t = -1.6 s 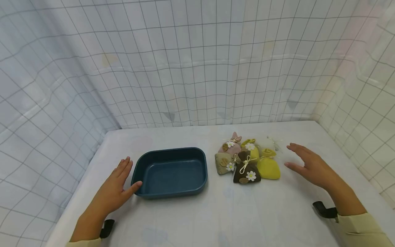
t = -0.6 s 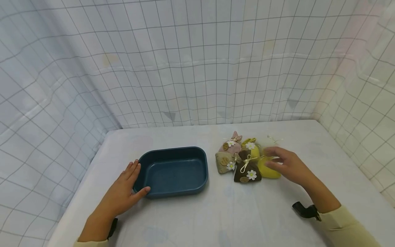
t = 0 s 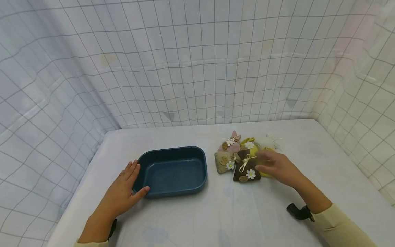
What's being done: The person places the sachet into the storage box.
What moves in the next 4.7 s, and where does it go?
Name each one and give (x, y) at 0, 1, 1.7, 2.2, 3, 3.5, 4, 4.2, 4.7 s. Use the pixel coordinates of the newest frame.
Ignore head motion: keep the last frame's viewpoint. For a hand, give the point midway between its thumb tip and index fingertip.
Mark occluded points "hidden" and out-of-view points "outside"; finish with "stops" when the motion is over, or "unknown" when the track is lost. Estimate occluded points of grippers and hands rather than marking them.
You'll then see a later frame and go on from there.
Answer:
dark brown sachet with white flower: (246, 169) (246, 169) (246, 169) (243, 169) (239, 171) (237, 170) (231, 163) (226, 161) (213, 152)
right hand: (248, 161) (244, 166) (242, 166) (241, 168) (236, 168) (234, 166) (228, 160) (223, 157) (209, 149)

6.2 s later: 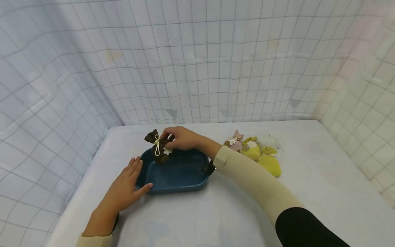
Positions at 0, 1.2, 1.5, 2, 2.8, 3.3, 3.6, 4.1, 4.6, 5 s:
dark brown sachet with white flower: (160, 149) (153, 161) (154, 164) stops
right hand: (157, 143) (149, 156) (150, 158) (150, 158) (162, 138) (184, 133) (197, 136) (212, 143) (218, 151) (218, 155)

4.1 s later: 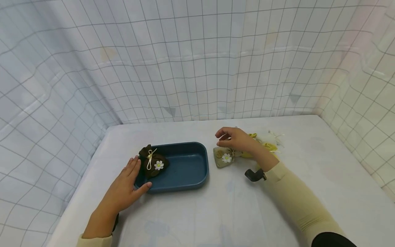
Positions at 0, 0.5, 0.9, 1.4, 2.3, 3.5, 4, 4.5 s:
beige sachet with white flower: (223, 157) (223, 157) (223, 157) (223, 158) (222, 159) (220, 159) (219, 149) (213, 142)
right hand: (210, 141) (217, 149) (217, 153) (217, 154) (216, 154) (215, 153) (214, 144) (207, 138)

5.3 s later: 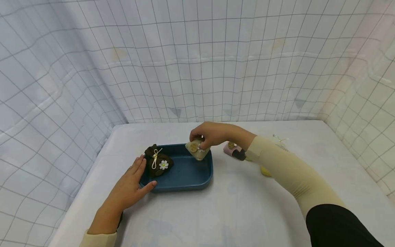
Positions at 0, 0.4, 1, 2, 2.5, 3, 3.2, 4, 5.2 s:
beige sachet with white flower: (197, 149) (190, 157) (182, 163) (183, 159) stops
plain yellow sachet: (266, 171) (266, 171) (266, 171) (266, 171) (266, 171) (266, 171) (266, 171) (266, 171) (283, 165)
right hand: (190, 145) (180, 154) (172, 161) (180, 144) (218, 131) (252, 134) (262, 133) (276, 152) (270, 161)

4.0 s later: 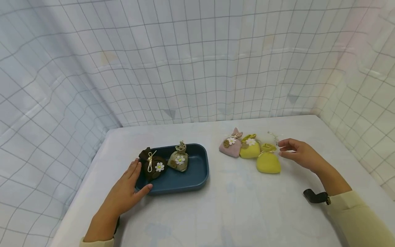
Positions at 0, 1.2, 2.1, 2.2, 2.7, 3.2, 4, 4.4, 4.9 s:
plain yellow sachet: (268, 163) (268, 162) (268, 162) (267, 162) (266, 160) (266, 158) (244, 149) (231, 148) (211, 147)
right hand: (271, 149) (265, 158) (265, 157) (265, 157) (264, 155) (263, 152) (241, 144) (228, 143) (209, 142)

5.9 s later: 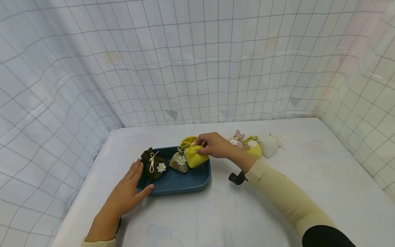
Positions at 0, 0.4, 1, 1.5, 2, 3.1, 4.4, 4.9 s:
right hand: (191, 150) (188, 152) (191, 152) (204, 142) (224, 133) (259, 136) stops

